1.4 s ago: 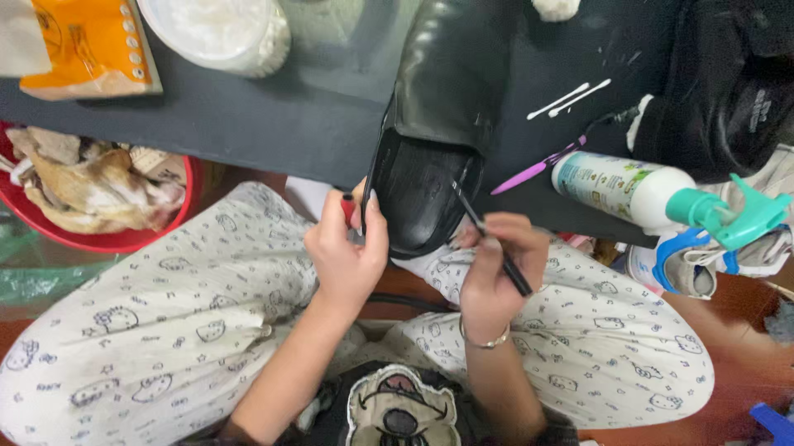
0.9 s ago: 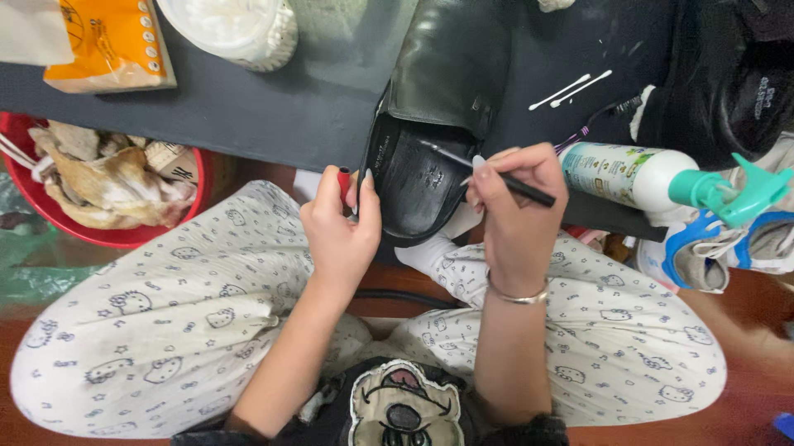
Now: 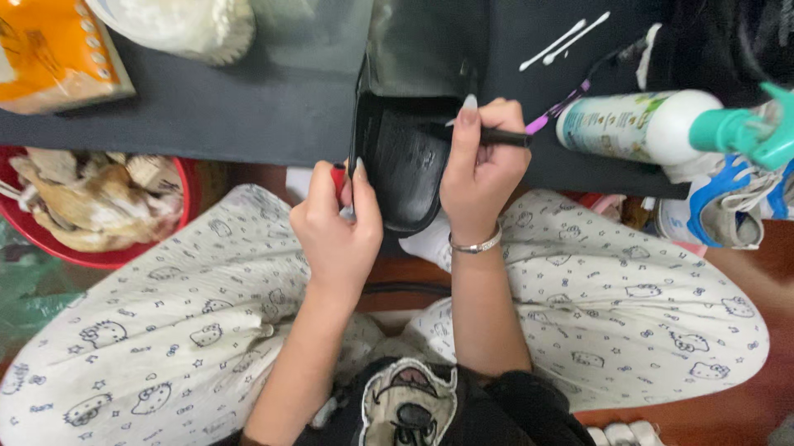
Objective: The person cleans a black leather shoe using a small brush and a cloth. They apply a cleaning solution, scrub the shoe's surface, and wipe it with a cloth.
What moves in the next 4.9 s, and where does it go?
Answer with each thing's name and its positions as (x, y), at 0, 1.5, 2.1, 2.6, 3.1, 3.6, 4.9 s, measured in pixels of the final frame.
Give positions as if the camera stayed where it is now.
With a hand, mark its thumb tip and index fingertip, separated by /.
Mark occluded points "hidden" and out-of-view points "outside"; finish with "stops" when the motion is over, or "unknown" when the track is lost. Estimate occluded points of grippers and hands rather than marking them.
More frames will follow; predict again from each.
black leather loafer: (417, 77) (412, 86) (412, 88) (415, 86) (409, 74) (422, 82) (389, 53)
black brush pen: (474, 133) (476, 135) (477, 139) (471, 137) (539, 161) (582, 187) (508, 168)
red pen cap: (339, 180) (342, 181) (344, 184) (349, 184) (322, 159) (402, 57) (365, 34)
left hand: (357, 165)/(347, 197) (356, 168)/(352, 185) (358, 171)/(354, 186) (362, 173)/(357, 187) (365, 166)/(331, 167) (373, 81)/(377, 52) (385, 56)/(350, 51)
right hand: (471, 107)/(469, 133) (467, 107)/(468, 131) (462, 112)/(465, 133) (454, 111)/(459, 134) (562, 149)/(536, 152) (558, 163)/(571, 168) (472, 174)/(489, 139)

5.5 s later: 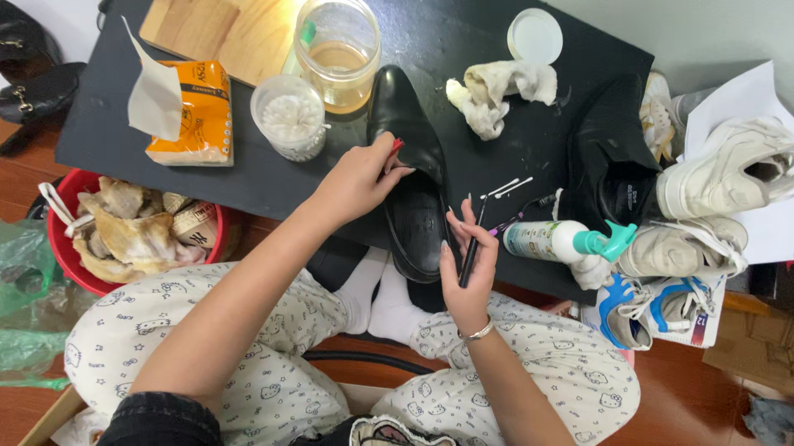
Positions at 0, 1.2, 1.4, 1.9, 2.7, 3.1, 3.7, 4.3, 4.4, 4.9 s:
black leather loafer: (412, 171) (414, 146) (414, 150) (408, 151) stops
black brush pen: (473, 248) (457, 216) (452, 205) (440, 195) (433, 195) (435, 195) (434, 195) (446, 194) (447, 188) (468, 183)
left hand: (409, 170)/(387, 156) (401, 156)/(377, 156) (401, 156)/(379, 152) (397, 155)/(379, 146) (397, 157)/(377, 152) (397, 157)/(377, 152) (398, 157)/(379, 150) (399, 156)/(379, 151) (399, 158)/(377, 152) (405, 157)/(379, 151)
right hand: (445, 247)/(461, 223) (444, 198)/(452, 216) (431, 195)/(445, 201) (431, 176)/(443, 198) (422, 179)/(435, 196) (422, 180)/(433, 197) (422, 180)/(433, 198) (439, 175)/(437, 185) (448, 175)/(439, 181) (448, 170)/(454, 189)

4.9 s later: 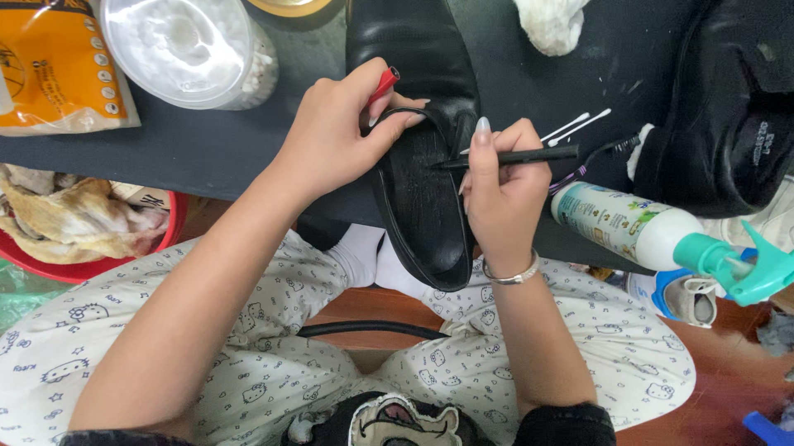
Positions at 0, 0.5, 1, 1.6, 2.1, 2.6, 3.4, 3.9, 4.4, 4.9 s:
black leather loafer: (417, 109) (417, 120) (418, 127) (421, 127) (422, 129) (421, 130) (420, 133) (420, 134) (425, 135) (428, 135)
black brush pen: (506, 157) (499, 225) (476, 210) (473, 208) (475, 210) (484, 215) (473, 212) (495, 234) (488, 219) (479, 219)
right hand: (476, 137)/(485, 164) (483, 179)/(492, 208) (452, 175)/(466, 203) (446, 173)/(464, 204) (449, 175)/(465, 205) (465, 175)/(473, 203) (447, 174)/(461, 206) (479, 184)/(486, 205) (465, 194)/(479, 213) (460, 189)/(472, 217)

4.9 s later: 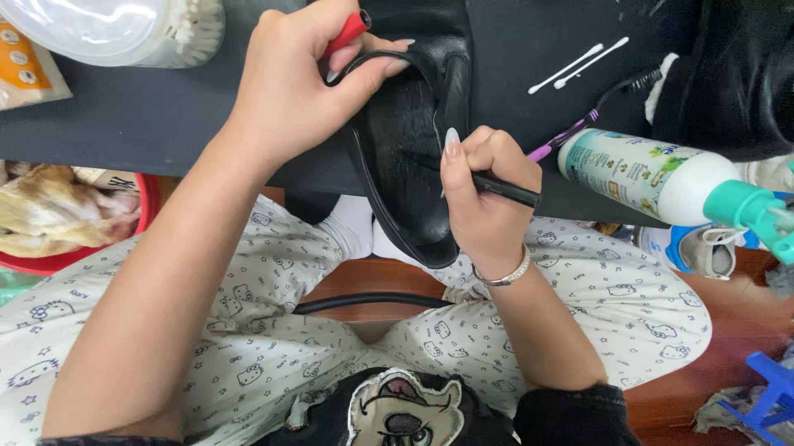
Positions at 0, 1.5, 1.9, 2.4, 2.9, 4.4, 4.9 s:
black leather loafer: (407, 81) (397, 56) (396, 61) (397, 57) (397, 53) (394, 49) (393, 48)
black brush pen: (474, 178) (468, 173) (468, 180) (465, 180) (466, 180) (454, 188) (476, 171)
right hand: (449, 145)/(465, 177) (444, 144)/(459, 177) (442, 150)/(459, 182) (440, 150)/(452, 185) (440, 147)/(455, 182) (423, 161)/(448, 193) (445, 137)/(458, 165)

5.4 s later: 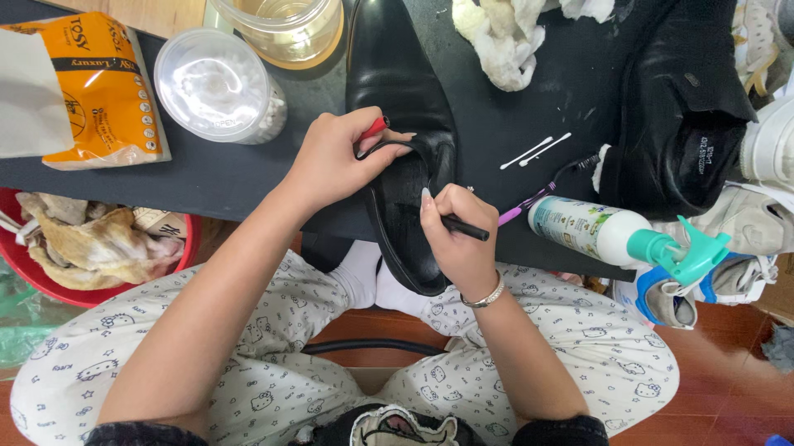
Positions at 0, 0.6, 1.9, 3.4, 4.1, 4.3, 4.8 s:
black brush pen: (447, 221) (447, 217) (439, 204) (438, 201) (436, 195) (435, 196) (438, 204)
right hand: (423, 196)/(440, 223) (423, 190)/(437, 215) (410, 183)/(425, 202) (413, 181)/(426, 202) (410, 178)/(421, 192) (410, 178)/(421, 192) (415, 179)/(429, 201)

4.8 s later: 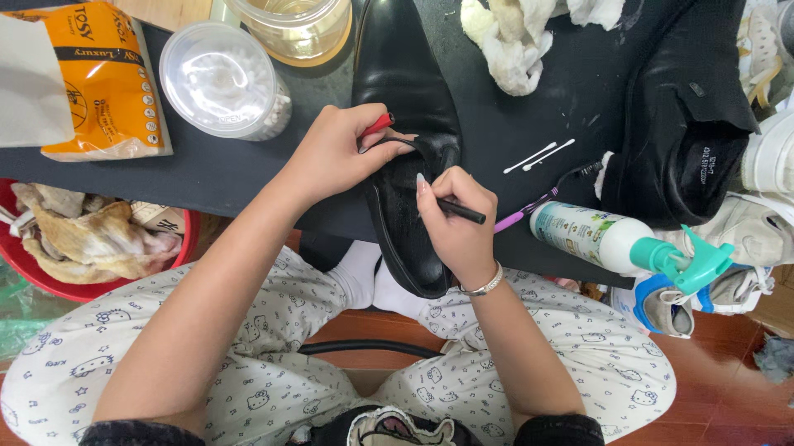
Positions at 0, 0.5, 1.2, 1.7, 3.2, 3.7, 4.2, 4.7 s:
black leather loafer: (408, 136) (408, 136) (406, 136) (409, 134) (413, 184) stops
black brush pen: (443, 204) (475, 205) (503, 217) (514, 236) (528, 229) (519, 202) (538, 196) (524, 216)
red pen cap: (381, 123) (380, 124) (383, 123) (390, 128) (427, 207) (463, 136) (485, 134) (481, 138)
left hand: (408, 144)/(361, 144) (405, 147)/(359, 145) (407, 143)/(368, 144) (410, 142)/(372, 149) (427, 209)/(412, 212) (460, 163)/(446, 148) (429, 157)/(454, 136) (427, 163)/(458, 140)
right hand: (421, 178)/(434, 201) (461, 182)/(470, 190) (490, 192)/(501, 206) (496, 208)/(509, 225) (506, 221)/(514, 227) (514, 209)/(518, 211) (514, 186)/(529, 200) (487, 218)/(517, 216)

